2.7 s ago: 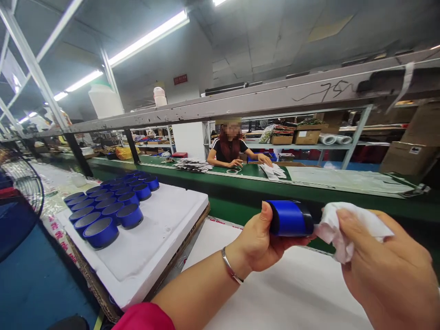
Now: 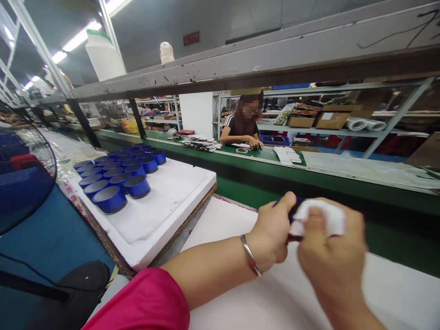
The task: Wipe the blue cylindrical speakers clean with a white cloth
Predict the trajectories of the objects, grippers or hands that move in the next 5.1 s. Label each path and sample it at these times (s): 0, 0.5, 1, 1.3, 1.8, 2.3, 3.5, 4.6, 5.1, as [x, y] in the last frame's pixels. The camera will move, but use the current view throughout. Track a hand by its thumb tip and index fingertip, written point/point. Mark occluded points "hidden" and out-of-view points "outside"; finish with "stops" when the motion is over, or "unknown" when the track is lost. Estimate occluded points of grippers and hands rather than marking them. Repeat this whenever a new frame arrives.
blue cylindrical speaker: [296, 206] [296, 220] [303, 210] [291, 202] [290, 203] [289, 205] [304, 212] [291, 194] [292, 195]
white cloth: [320, 217] [324, 213] [365, 215] [316, 222] [315, 222] [320, 220] [374, 214] [283, 234] [309, 225]
left hand: [297, 189]/[293, 210] [301, 192]/[299, 208] [283, 186]/[318, 203] [275, 183]/[294, 195] [279, 182]/[288, 196] [280, 183]/[287, 197] [291, 183]/[320, 205] [278, 166]/[296, 181] [276, 174]/[302, 185]
right hand: [309, 205]/[317, 209] [305, 199]/[315, 209] [353, 192]/[346, 198] [305, 216]/[308, 211] [306, 206]/[309, 200] [311, 204]/[312, 204] [351, 191]/[364, 199] [275, 220]/[271, 234] unknown

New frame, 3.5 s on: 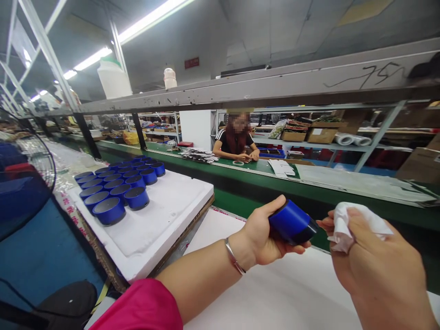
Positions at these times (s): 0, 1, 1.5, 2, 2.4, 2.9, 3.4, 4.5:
blue cylindrical speaker: [293, 223] [281, 205] [282, 207] [290, 212] [298, 221] [286, 210] [314, 237] [298, 221]
white cloth: [354, 225] [274, 243] [297, 235] [319, 227] [333, 222] [290, 229] [340, 221] [345, 230]
left hand: [281, 195]/[306, 216] [267, 179]/[285, 193] [267, 186]/[290, 198] [285, 190]/[297, 206] [301, 202]/[303, 217] [278, 201]/[287, 213] [309, 210]/[322, 228] [284, 203]/[308, 215]
right hand: [332, 203]/[346, 210] [266, 230]/[264, 244] unknown

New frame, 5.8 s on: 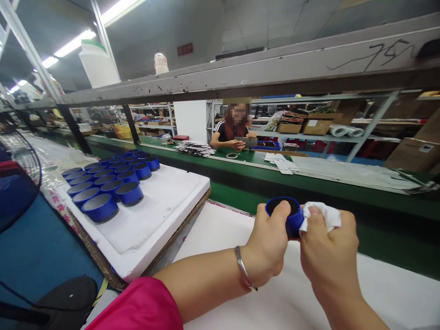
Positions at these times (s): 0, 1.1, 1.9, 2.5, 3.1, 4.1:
blue cylindrical speaker: [289, 216] [285, 207] [299, 219] [285, 207] [316, 230] [305, 215]
white cloth: [321, 217] [326, 218] [343, 215] [304, 217] [353, 217] [352, 229]
left hand: [280, 201]/[280, 204] [270, 190]/[284, 200] [277, 199]/[314, 205] [281, 199]/[292, 204] [307, 219]/[321, 215] [322, 261]/[305, 199]
right hand: [298, 200]/[314, 214] [303, 204]/[310, 206] [323, 196]/[327, 205] [287, 210]/[300, 211] [329, 198]/[328, 205] [328, 216]/[319, 218]

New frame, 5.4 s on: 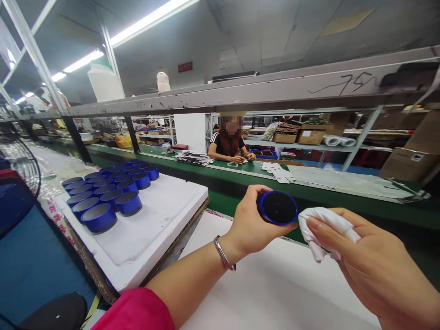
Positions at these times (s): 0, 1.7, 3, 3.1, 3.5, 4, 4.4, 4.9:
blue cylindrical speaker: [278, 208] [288, 222] [288, 223] [288, 223] [288, 224] [288, 222] [287, 222] [289, 225]
white cloth: [326, 231] hidden [328, 238] [329, 237] [325, 236] [335, 235] [328, 236] [321, 235]
left hand: [306, 231]/[272, 193] [314, 253]/[293, 210] [295, 240]/[292, 210] [295, 240]/[292, 211] [294, 241]/[289, 211] [295, 245]/[292, 216] [295, 241]/[289, 212] [295, 241]/[287, 212]

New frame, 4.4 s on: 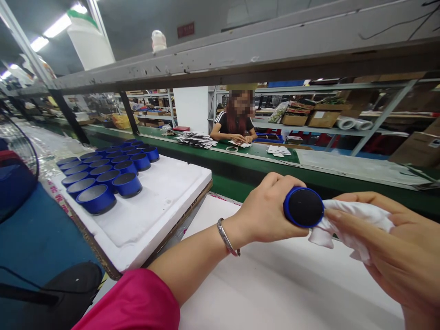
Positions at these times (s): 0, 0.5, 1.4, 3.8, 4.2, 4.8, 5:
blue cylindrical speaker: [303, 207] [303, 211] [302, 208] [314, 219] [303, 200] [301, 208] [304, 211]
white cloth: [351, 224] [343, 222] [351, 223] [355, 209] [314, 224] [349, 223] [348, 212]
left hand: [311, 228]/[307, 197] [310, 227]/[302, 196] [307, 228]/[304, 196] [323, 242]/[321, 204] [315, 237]/[308, 203] [318, 236]/[305, 196] [321, 236]/[305, 199]
right hand: [316, 215]/[331, 205] [317, 205]/[331, 208] [313, 208]/[330, 205] [329, 193]/[343, 196] [309, 207]/[318, 210] [336, 199]/[346, 207] [328, 200]/[352, 212]

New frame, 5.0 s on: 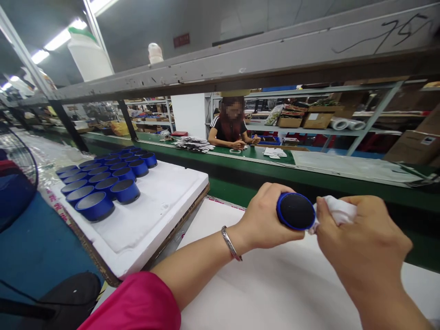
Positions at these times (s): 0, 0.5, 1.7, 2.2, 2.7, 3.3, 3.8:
blue cylindrical speaker: [296, 211] [273, 189] [331, 298] [280, 228] [277, 221] [279, 231] [290, 247]
white cloth: [335, 211] [341, 214] [391, 327] [355, 296] [296, 289] [352, 328] [273, 297]
left hand: [312, 235]/[296, 199] [308, 216]/[280, 185] outside/[344, 304] [287, 245]/[307, 234] [265, 219]/[306, 228] [294, 275]/[297, 240] [300, 300]/[315, 264]
right hand: [317, 200]/[339, 210] [333, 187]/[339, 208] [371, 264]/[401, 279] unknown

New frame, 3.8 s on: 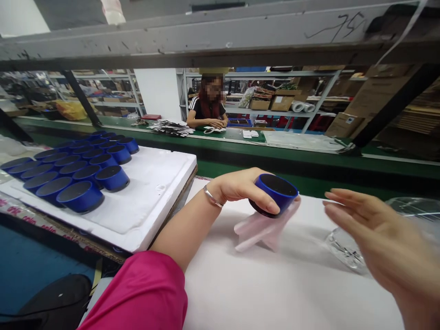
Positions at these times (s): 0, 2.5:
white cloth: [265, 229] [282, 249]
left hand: [284, 222]/[289, 203] [283, 212]/[273, 195]

